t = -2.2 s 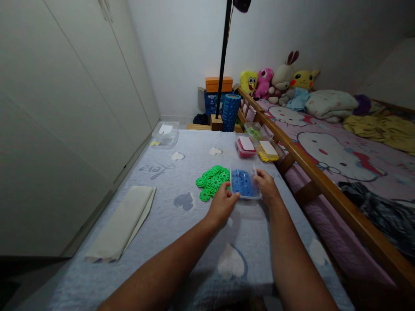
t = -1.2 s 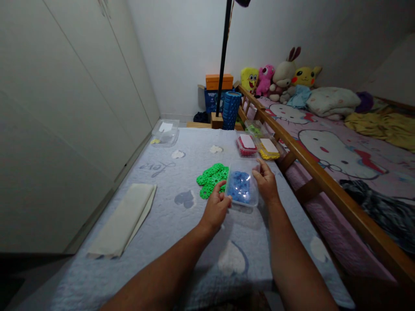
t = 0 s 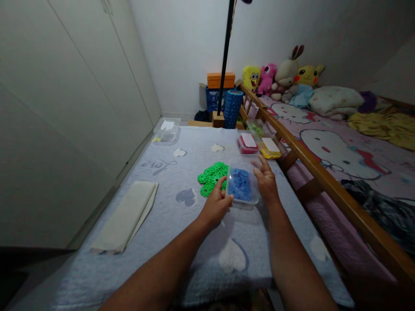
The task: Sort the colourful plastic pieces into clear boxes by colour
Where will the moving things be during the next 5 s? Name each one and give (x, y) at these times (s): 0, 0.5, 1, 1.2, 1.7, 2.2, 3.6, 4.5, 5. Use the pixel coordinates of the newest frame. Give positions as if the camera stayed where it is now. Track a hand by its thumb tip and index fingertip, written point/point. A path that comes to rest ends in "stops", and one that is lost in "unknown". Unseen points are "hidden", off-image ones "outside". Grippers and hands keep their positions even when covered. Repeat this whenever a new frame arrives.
clear rectangular plastic box: (243, 186) (242, 186) (241, 184) (241, 184) (240, 183) (239, 180) (236, 174) (204, 168) (209, 152)
plain clear plastic lid: (243, 182) (242, 183) (242, 181) (242, 181) (242, 179) (242, 169) (260, 156) (244, 170) (246, 163)
bunch of blue plastic pieces: (241, 185) (240, 185) (239, 184) (238, 183) (237, 182) (234, 180) (233, 175) (206, 173) (209, 176)
left hand: (235, 196)/(227, 178) (235, 196)/(228, 176) (235, 195)/(228, 177) (234, 194)/(228, 177) (233, 193)/(227, 180) (231, 190)/(224, 187) (225, 177)/(222, 183) (194, 172)/(194, 175) (199, 169)/(199, 176)
right hand: (254, 169)/(256, 155) (253, 171)/(255, 161) (253, 170)/(253, 165) (251, 173)/(254, 162) (253, 178)/(256, 157) (249, 176)/(252, 164) (261, 168)/(264, 163) (253, 171)/(255, 168) (252, 171)/(253, 167)

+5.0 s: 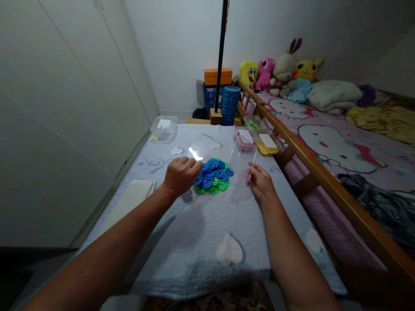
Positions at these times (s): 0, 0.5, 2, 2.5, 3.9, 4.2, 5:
clear rectangular plastic box: (205, 149) (216, 161) (210, 166) (196, 156) (150, 147) stops
plain clear plastic lid: (243, 160) (238, 162) (211, 163) (196, 154) (149, 143) stops
left hand: (195, 166)/(196, 173) (201, 173)/(196, 184) (200, 176)/(196, 183) (183, 166)/(176, 172) (133, 152)/(133, 153) (130, 153)/(133, 156) (201, 176)/(201, 174)
right hand: (249, 167)/(249, 164) (242, 168)/(241, 163) (222, 182)/(224, 171) (223, 180)/(224, 170) (220, 184)/(220, 178) (221, 182)/(221, 178) (242, 147)/(242, 147)

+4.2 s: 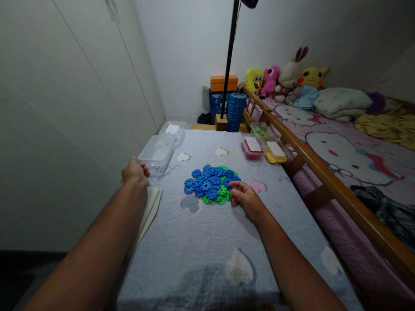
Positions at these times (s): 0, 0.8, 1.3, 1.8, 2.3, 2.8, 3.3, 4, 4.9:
clear rounded plastic tub: (252, 149) (250, 148) (250, 172) (255, 190) (254, 189) (254, 188) (253, 190) (252, 189) (223, 174)
clear lid with white label: (253, 144) (252, 143) (252, 165) (255, 184) (254, 184) (255, 183) (256, 182) (268, 184) (276, 187)
bunch of red plastic pieces: (252, 151) (248, 149) (248, 172) (254, 191) (254, 191) (253, 190) (252, 191) (251, 189) (223, 175)
left hand: (138, 159)/(141, 162) (209, 185)/(209, 182) (216, 190)/(215, 186) (252, 215)/(245, 186) (249, 207)/(240, 183) (252, 208)/(240, 183) (250, 211)/(244, 185) (243, 196)/(240, 188) (210, 178)/(203, 185)
right hand: (230, 192)/(229, 187) (249, 155)/(249, 154) (247, 181)/(246, 179) (262, 170)/(262, 167) (262, 169)/(261, 165) (266, 168)/(263, 163) (267, 170)/(266, 167) (278, 180)/(279, 183) (278, 181)/(279, 189)

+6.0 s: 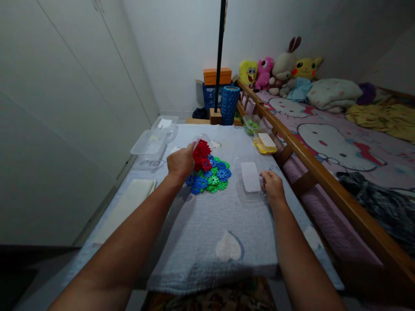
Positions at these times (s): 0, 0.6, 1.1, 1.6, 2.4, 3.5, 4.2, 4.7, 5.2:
clear rounded plastic tub: (201, 152) (206, 151) (193, 137) (217, 153) (233, 179) (227, 177) (222, 170) (222, 170) (224, 163)
clear lid with white label: (250, 176) (249, 176) (259, 176) (255, 171) (235, 174) (228, 172) (222, 167) (222, 167) (224, 161)
bunch of red plastic pieces: (202, 155) (211, 162) (196, 171) stops
left hand: (190, 154)/(191, 150) (202, 161)/(206, 161) (180, 150)/(185, 141) (200, 166)/(201, 159) (227, 185)/(221, 180) (219, 182)/(213, 178) (215, 178)/(208, 175) (216, 178)/(207, 177) (221, 178)/(213, 185)
right hand: (261, 172)/(261, 176) (260, 172)/(259, 177) (262, 171)/(261, 178) (255, 170)/(256, 180) (247, 173)/(246, 179) (240, 174)/(242, 169) (232, 183)/(235, 168) (232, 182)/(235, 167) (229, 182)/(236, 164)

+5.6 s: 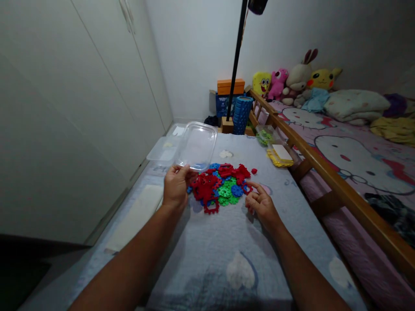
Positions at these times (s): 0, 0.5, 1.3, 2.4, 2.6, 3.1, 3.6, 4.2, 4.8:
clear rounded plastic tub: (196, 149) (154, 137) (179, 124) stops
clear lid with white label: (196, 146) (154, 134) (179, 120) stops
clear rounded plastic tub: (281, 156) (281, 156) (281, 156) (281, 156) (281, 156) (278, 156) (276, 160) (263, 186) (266, 188)
clear lid with white label: (282, 152) (282, 152) (282, 152) (282, 152) (282, 152) (280, 151) (277, 154) (264, 178) (266, 182)
bunch of yellow plastic pieces: (279, 159) (279, 159) (279, 159) (279, 159) (279, 159) (275, 158) (272, 162) (260, 188) (264, 191)
left hand: (190, 164)/(183, 168) (146, 150)/(143, 153) (176, 127)/(174, 127) (171, 131)/(172, 132) (187, 140)/(186, 143) (218, 180)/(217, 182) (213, 183)/(213, 179) (217, 189)/(213, 177) (265, 211)/(260, 186)
right hand: (245, 196)/(246, 183) (242, 198)/(242, 188) (242, 199)/(241, 190) (241, 199)/(241, 191) (242, 198)/(240, 192) (277, 163)/(277, 160) (276, 166)/(272, 164) (260, 196)/(255, 191) (271, 172)/(271, 168)

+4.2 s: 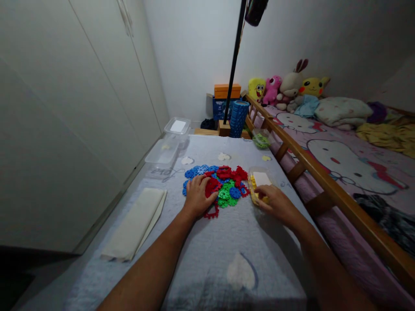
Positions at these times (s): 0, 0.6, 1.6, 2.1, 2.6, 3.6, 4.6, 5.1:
clear rounded plastic tub: (261, 187) (263, 190) (261, 189) (261, 189) (261, 188) (262, 190) (209, 175) (222, 165)
clear lid with white label: (262, 181) (263, 185) (262, 183) (263, 183) (263, 182) (281, 174) (254, 178) (252, 179)
bunch of yellow plastic pieces: (258, 190) (262, 193) (259, 193) (260, 194) (260, 192) (261, 192) (206, 178) (222, 181)
left hand: (216, 192)/(212, 180) (264, 212)/(258, 188) (264, 211)/(251, 184) (266, 210)/(249, 182) (265, 209)/(246, 178) (257, 199)/(250, 196) (196, 179)/(193, 181) (206, 173)/(209, 174)
right hand: (258, 197)/(253, 193) (268, 174)/(268, 170) (269, 174)/(268, 165) (271, 180)/(271, 173) (274, 178)/(272, 168) (289, 179)/(288, 177) (262, 183)/(265, 178) (260, 184)/(263, 178)

